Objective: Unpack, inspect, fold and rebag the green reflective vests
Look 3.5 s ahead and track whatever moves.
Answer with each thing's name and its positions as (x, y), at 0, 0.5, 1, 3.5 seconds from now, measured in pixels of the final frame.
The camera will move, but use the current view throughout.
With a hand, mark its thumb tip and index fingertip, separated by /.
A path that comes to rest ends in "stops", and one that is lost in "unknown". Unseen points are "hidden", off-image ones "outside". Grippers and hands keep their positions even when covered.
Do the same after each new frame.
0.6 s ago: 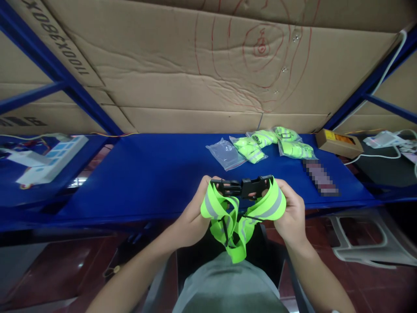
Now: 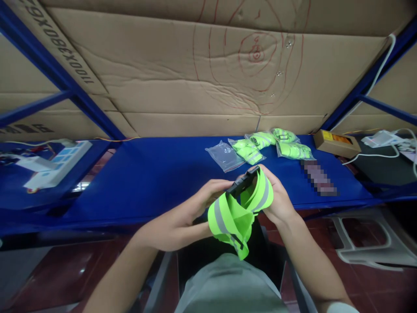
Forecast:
green reflective strap vest: (238, 211) (231, 204) (215, 219) (150, 197)
left hand: (224, 223)/(237, 183) (231, 212)/(222, 154) (220, 212)/(230, 168) (42, 154)/(41, 117)
right hand: (246, 182)/(245, 179) (225, 168)/(217, 151) (230, 174)/(227, 163) (262, 185)/(255, 175)

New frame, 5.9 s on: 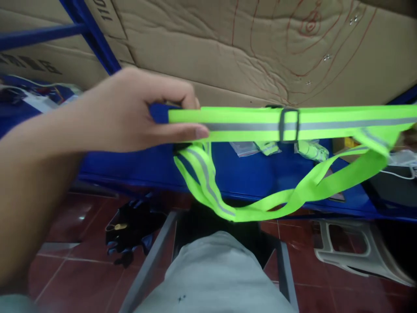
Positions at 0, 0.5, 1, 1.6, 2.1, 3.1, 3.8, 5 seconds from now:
green reflective strap vest: (280, 143) (305, 134) (273, 151) (250, 166) (249, 165) (249, 170) (251, 173) (248, 175)
left hand: (208, 135)/(190, 124) (235, 132)/(215, 123) (214, 150)/(205, 148) (203, 157)/(197, 156) (196, 155)/(192, 154) (181, 150)/(191, 141) (193, 174)/(195, 161) (190, 194)/(197, 165)

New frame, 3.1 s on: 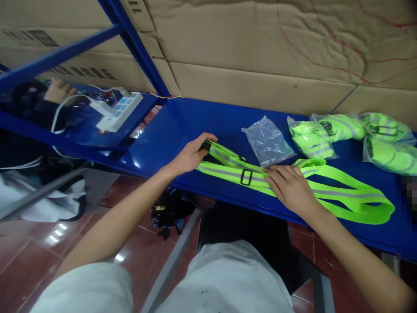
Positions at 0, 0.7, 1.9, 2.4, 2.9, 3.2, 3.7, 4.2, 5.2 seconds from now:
green reflective strap vest: (287, 183) (289, 188) (286, 190) (291, 189) (294, 190) (298, 201) (300, 197) (296, 196) (286, 189)
left hand: (205, 152)/(217, 141) (216, 179)/(220, 163) (213, 201)/(222, 169) (210, 180)/(202, 161) (213, 174)/(205, 157) (220, 179)/(228, 160) (230, 183)/(230, 173) (223, 178)/(211, 160) (218, 179)/(221, 157)
right hand: (266, 180)/(264, 172) (262, 194)/(265, 175) (219, 186)/(218, 170) (219, 187)/(213, 171) (220, 187)/(215, 171) (229, 187)/(222, 175) (238, 187)/(227, 170) (240, 187)/(228, 169) (247, 186)/(242, 170)

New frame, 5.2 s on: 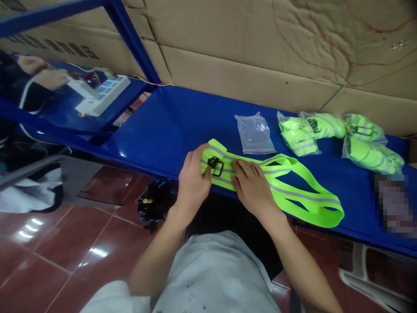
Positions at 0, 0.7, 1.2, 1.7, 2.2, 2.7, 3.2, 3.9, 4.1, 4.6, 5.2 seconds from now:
green reflective strap vest: (270, 180) (274, 186) (271, 183) (255, 176) (254, 177) (251, 174) (244, 167) (241, 164) (240, 164) (234, 163) (234, 164)
left hand: (205, 168)/(210, 146) (226, 175)/(234, 160) (228, 172)/(218, 153) (220, 168)/(228, 152) (228, 170)/(235, 162) (230, 170)/(221, 150) (224, 167)/(217, 149) (218, 164)/(210, 147) stops
right hand: (234, 176)/(231, 161) (238, 180)/(238, 160) (238, 179)/(236, 160) (232, 183)/(235, 164) (238, 177)/(238, 160) (236, 178)/(238, 159) (256, 157)/(258, 142) (246, 168)/(248, 153) (252, 160)/(255, 144) (258, 161)/(253, 152) (246, 161)/(244, 162)

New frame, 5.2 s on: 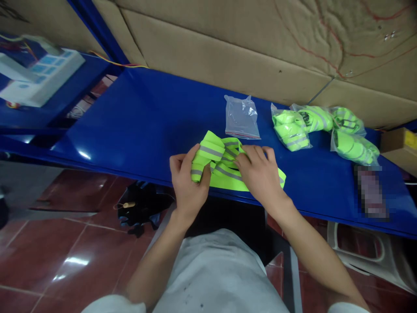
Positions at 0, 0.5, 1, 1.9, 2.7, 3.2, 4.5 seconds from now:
green reflective strap vest: (229, 163) (235, 164) (239, 163) (233, 173) (236, 178) (227, 169) (236, 168)
left hand: (208, 164)/(199, 146) (214, 171)/(229, 155) (217, 170)/(234, 157) (219, 174)/(229, 157) (224, 168)/(229, 153) (213, 170)/(232, 155) (236, 165)/(228, 145)
right hand: (241, 160)/(238, 160) (255, 173)/(241, 156) (253, 166)/(252, 152) (238, 159)/(223, 151) (234, 166)/(215, 153) (231, 178)/(230, 162) (249, 178)/(240, 160)

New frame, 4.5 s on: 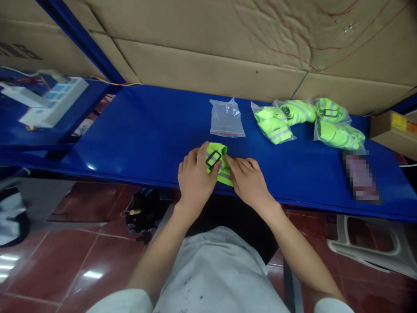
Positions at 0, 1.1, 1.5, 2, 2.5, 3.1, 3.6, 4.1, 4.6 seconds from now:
green reflective strap vest: (220, 163) (221, 158) (219, 159) (226, 162) (227, 159) (219, 160) (218, 162) (220, 171) (224, 174)
left hand: (219, 161)/(209, 143) (217, 168)/(224, 154) (220, 165)/(215, 143) (227, 177)/(235, 164) (220, 177)/(232, 164) (225, 172)/(216, 152) (221, 169)/(208, 143) (228, 181)/(220, 156) (224, 186)/(224, 172)
right hand: (232, 172)/(223, 156) (231, 168)/(227, 152) (233, 169)/(225, 159) (238, 153)/(238, 148) (237, 166)/(236, 148) (221, 162)/(218, 155) (222, 150)/(223, 139) (217, 156)/(219, 144) (221, 184)/(222, 161)

